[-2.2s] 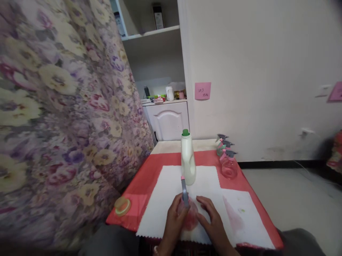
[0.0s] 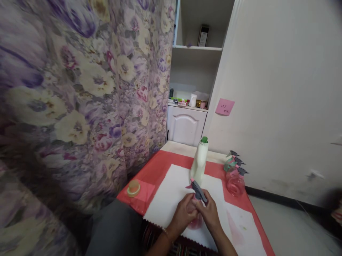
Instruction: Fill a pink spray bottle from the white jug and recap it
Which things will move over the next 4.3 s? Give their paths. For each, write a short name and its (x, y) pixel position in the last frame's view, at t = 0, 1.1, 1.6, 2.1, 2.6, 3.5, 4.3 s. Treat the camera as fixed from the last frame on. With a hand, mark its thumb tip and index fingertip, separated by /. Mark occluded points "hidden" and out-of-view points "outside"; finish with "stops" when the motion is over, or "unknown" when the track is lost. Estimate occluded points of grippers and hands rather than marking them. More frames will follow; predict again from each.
grey and pink spray head with tube: (198, 191) (197, 192) (198, 191) (197, 190) (198, 190) (200, 187) (201, 185)
left hand: (196, 211)/(199, 195) (197, 211)/(199, 194) (197, 211)/(200, 195) (198, 209)/(200, 192) (193, 193)/(194, 183) (201, 192)/(200, 176) (202, 188)/(200, 178)

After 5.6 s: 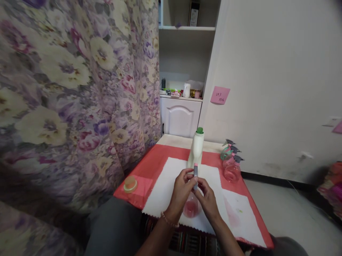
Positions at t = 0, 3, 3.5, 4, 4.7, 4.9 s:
pink translucent spray bottle: (192, 207) (193, 199) (188, 190) (182, 182) (180, 180) (178, 174)
grey and pink spray head with tube: (196, 176) (147, 173) stops
left hand: (197, 177)/(194, 171) (194, 210)/(185, 184) unknown
right hand: (193, 187)/(193, 179) (206, 201)/(203, 193) (206, 235)/(199, 223) unknown

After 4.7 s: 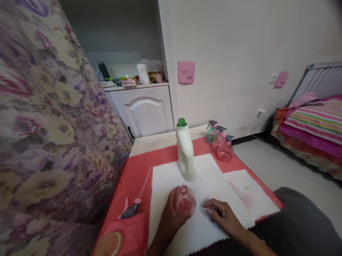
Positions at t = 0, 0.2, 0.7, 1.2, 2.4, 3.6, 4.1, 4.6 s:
pink translucent spray bottle: (184, 203) (178, 196) (176, 198) (174, 198) (172, 201) (169, 205) stops
white jug with green spout: (185, 151) (185, 151) (185, 151) (185, 151) hidden (225, 187) (227, 186) (227, 183)
left hand: (187, 213)/(177, 188) (182, 204)/(171, 186) (176, 198)/(169, 181) (174, 191)/(174, 182) (176, 195)/(176, 183) (176, 191)/(175, 184) (176, 192)/(176, 186) (176, 190)/(177, 186)

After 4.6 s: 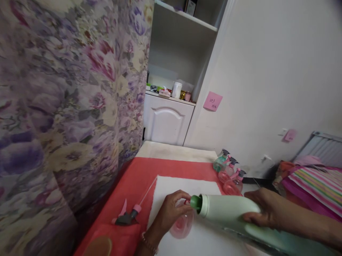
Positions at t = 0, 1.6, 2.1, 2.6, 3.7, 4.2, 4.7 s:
white jug with green spout: (246, 220) hidden hidden (253, 214) stops

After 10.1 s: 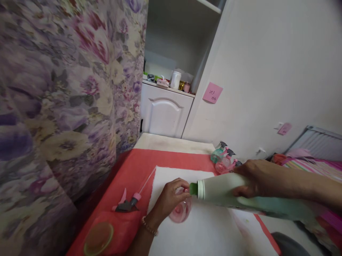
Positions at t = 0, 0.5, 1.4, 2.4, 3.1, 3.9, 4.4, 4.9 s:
white jug with green spout: (251, 196) (251, 196) (251, 195) (251, 195) (252, 200) (228, 183) (194, 160) (196, 159)
left hand: (189, 195)/(191, 192) (190, 195)/(191, 192) (189, 195)/(191, 192) (189, 195)/(191, 193) (190, 194)/(191, 191) (188, 195)/(190, 189) (186, 203)/(188, 185) (179, 200)/(174, 182)
right hand: (236, 192)/(243, 185) (235, 192)/(243, 185) (235, 192)/(243, 186) (235, 193)/(243, 188) (237, 196)/(243, 192) (235, 171)/(240, 183) (194, 165)/(194, 163) (217, 216)/(214, 203)

